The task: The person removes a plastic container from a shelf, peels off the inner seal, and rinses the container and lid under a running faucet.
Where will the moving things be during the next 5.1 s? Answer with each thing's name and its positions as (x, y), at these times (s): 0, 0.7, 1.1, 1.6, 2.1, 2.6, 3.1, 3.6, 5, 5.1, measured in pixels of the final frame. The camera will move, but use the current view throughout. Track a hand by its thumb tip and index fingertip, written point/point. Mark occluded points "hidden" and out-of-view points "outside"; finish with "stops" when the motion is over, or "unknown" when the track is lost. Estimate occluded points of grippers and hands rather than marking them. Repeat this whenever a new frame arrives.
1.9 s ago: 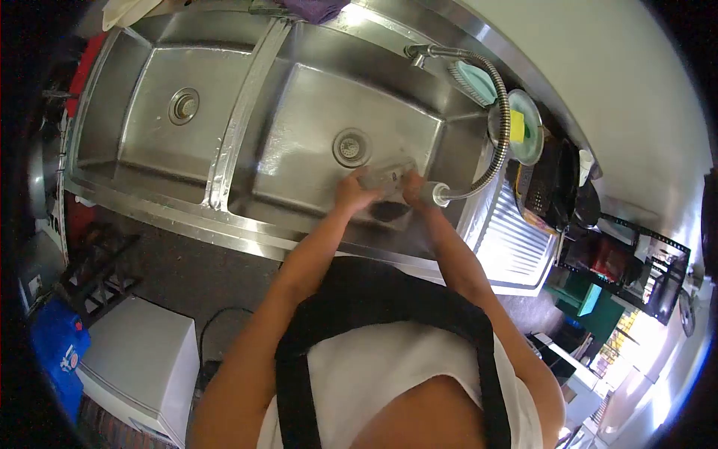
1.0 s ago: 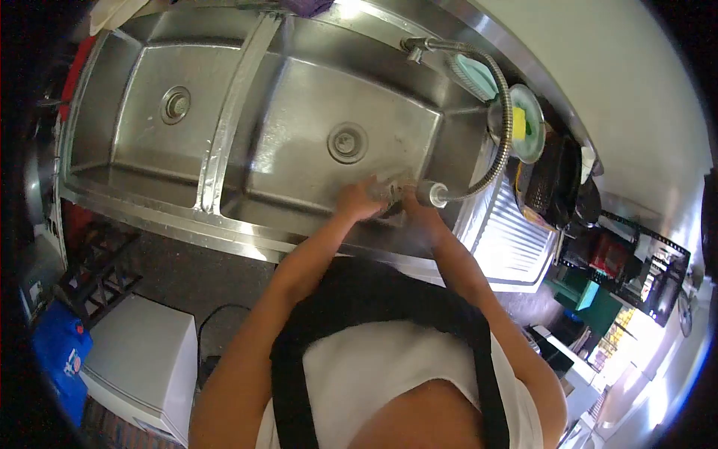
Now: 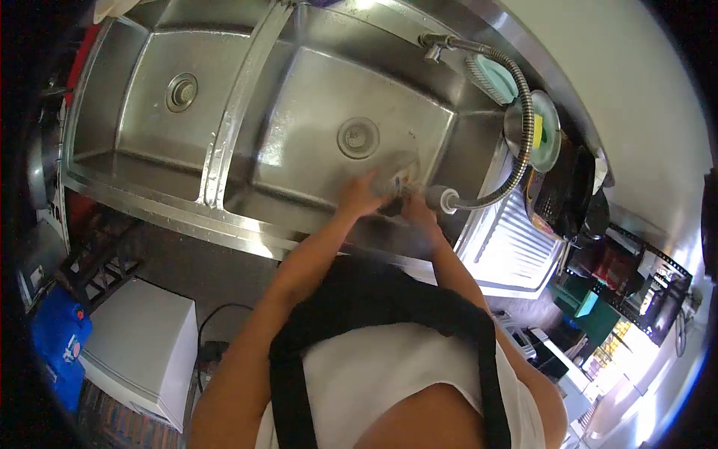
right hand: (404, 195)/(408, 182) (407, 192)/(410, 179) (405, 199)/(406, 185) (417, 193)/(410, 181) (397, 186)/(398, 176) (410, 184)/(410, 179) (422, 156)/(423, 161) (419, 158)/(420, 154) (403, 172)/(410, 165) (403, 175)/(410, 168)

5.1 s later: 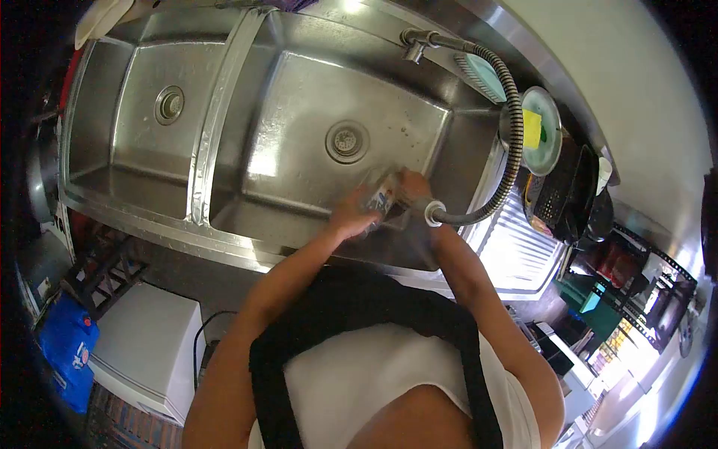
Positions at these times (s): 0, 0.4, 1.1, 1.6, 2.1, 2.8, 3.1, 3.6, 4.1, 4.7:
right hand: (392, 181)/(401, 173) (386, 197)/(390, 186) (400, 183)/(401, 180) (402, 178)/(407, 173) (398, 191)/(404, 182) (404, 188)/(409, 178) (397, 181)/(402, 171) (391, 198)/(390, 187) (395, 188)/(390, 184) (390, 198)/(390, 188)

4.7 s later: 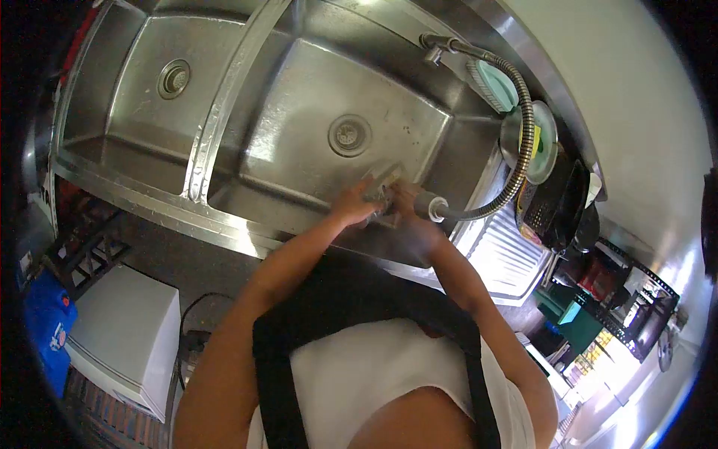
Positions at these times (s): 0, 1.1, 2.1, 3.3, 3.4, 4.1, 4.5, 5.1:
clear plastic container: (381, 190) (381, 191) (380, 189) (375, 194) (374, 193) (375, 194) (382, 190) (396, 170)
left hand: (382, 204)/(370, 175) (382, 203)/(368, 174) (380, 199)/(366, 173) (379, 202)/(367, 174) (378, 203)/(367, 175) (379, 200)/(370, 173) (385, 203)/(372, 173) (384, 203)/(377, 161)
right hand: (387, 194)/(388, 185) (387, 193)/(390, 182) (400, 163)/(403, 160) (385, 176)/(387, 171) (383, 181)/(385, 176) (379, 178)/(382, 173) (393, 191)/(395, 177) (386, 191)/(388, 186)

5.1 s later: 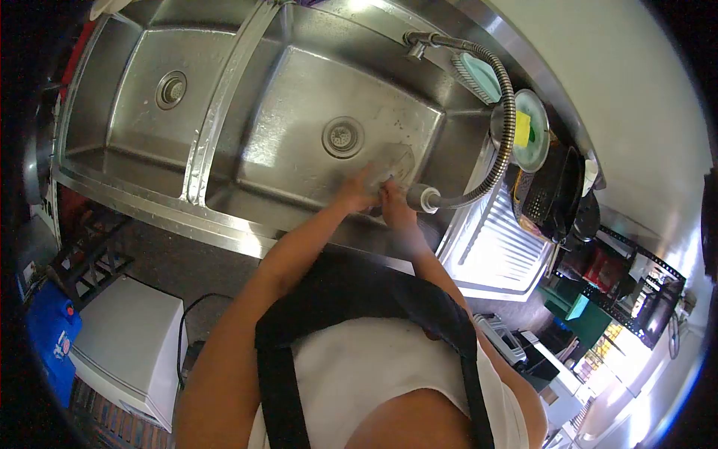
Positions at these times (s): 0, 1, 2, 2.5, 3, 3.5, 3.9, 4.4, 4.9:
right hand: (380, 188)/(382, 183) (374, 184)/(378, 182) (371, 177)/(370, 170) (382, 180)/(383, 176) (385, 184)/(387, 173) (380, 186)/(380, 179) (383, 176)/(389, 175) (393, 179)/(398, 173) (384, 177)/(389, 169)

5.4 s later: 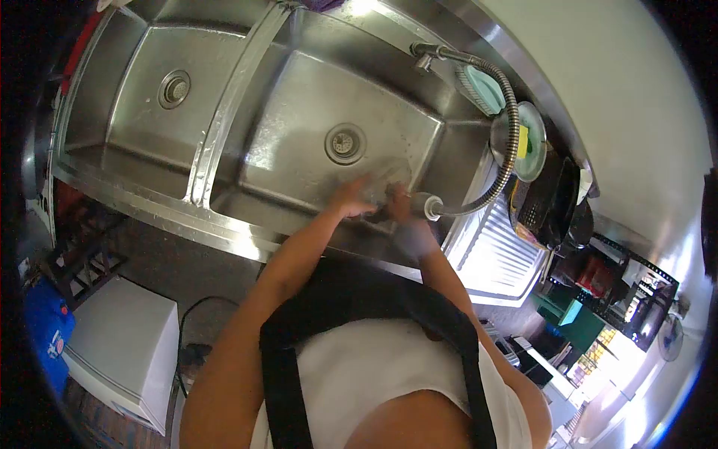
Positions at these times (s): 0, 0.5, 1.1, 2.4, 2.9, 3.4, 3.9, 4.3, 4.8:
clear plastic container: (385, 180) (387, 178) (382, 175) (382, 177) (380, 169) (373, 190) stops
left hand: (373, 207)/(370, 171) (374, 207)/(371, 168) (372, 200)/(365, 165) (372, 202)/(366, 164) (374, 183)/(350, 164) (373, 197)/(362, 172) stops

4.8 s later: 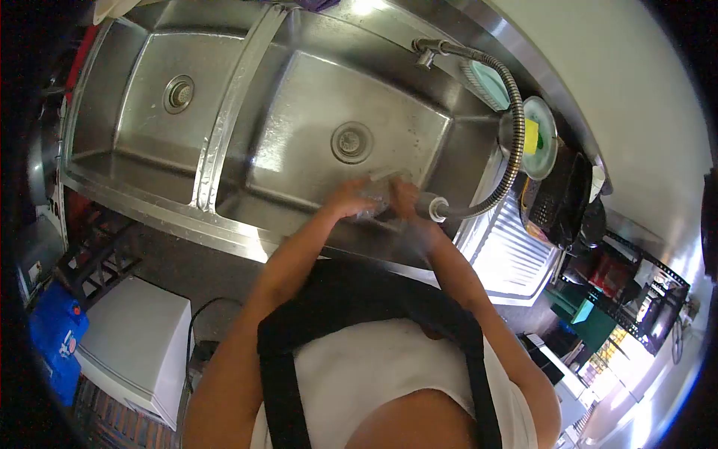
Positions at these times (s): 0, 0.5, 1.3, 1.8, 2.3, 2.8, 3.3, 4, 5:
clear plastic container: (378, 192) (381, 192) (380, 194) (378, 191) (382, 194) (377, 179) (371, 182) (366, 201) (371, 199)
left hand: (377, 202)/(370, 175) (374, 203)/(366, 176) (377, 206)/(370, 178) (374, 203)/(365, 178) (375, 205)/(366, 177) (370, 190)/(352, 171) (365, 191)/(348, 183) (368, 194)/(360, 188) (371, 199)/(358, 183)
right hand: (393, 188)/(395, 176) (403, 178)/(409, 172) (391, 189)/(393, 189) (404, 184)/(398, 182) (395, 186)/(399, 186) (407, 178)/(411, 167) (399, 168)/(402, 158) (398, 182)/(402, 175) (395, 188)/(394, 181)

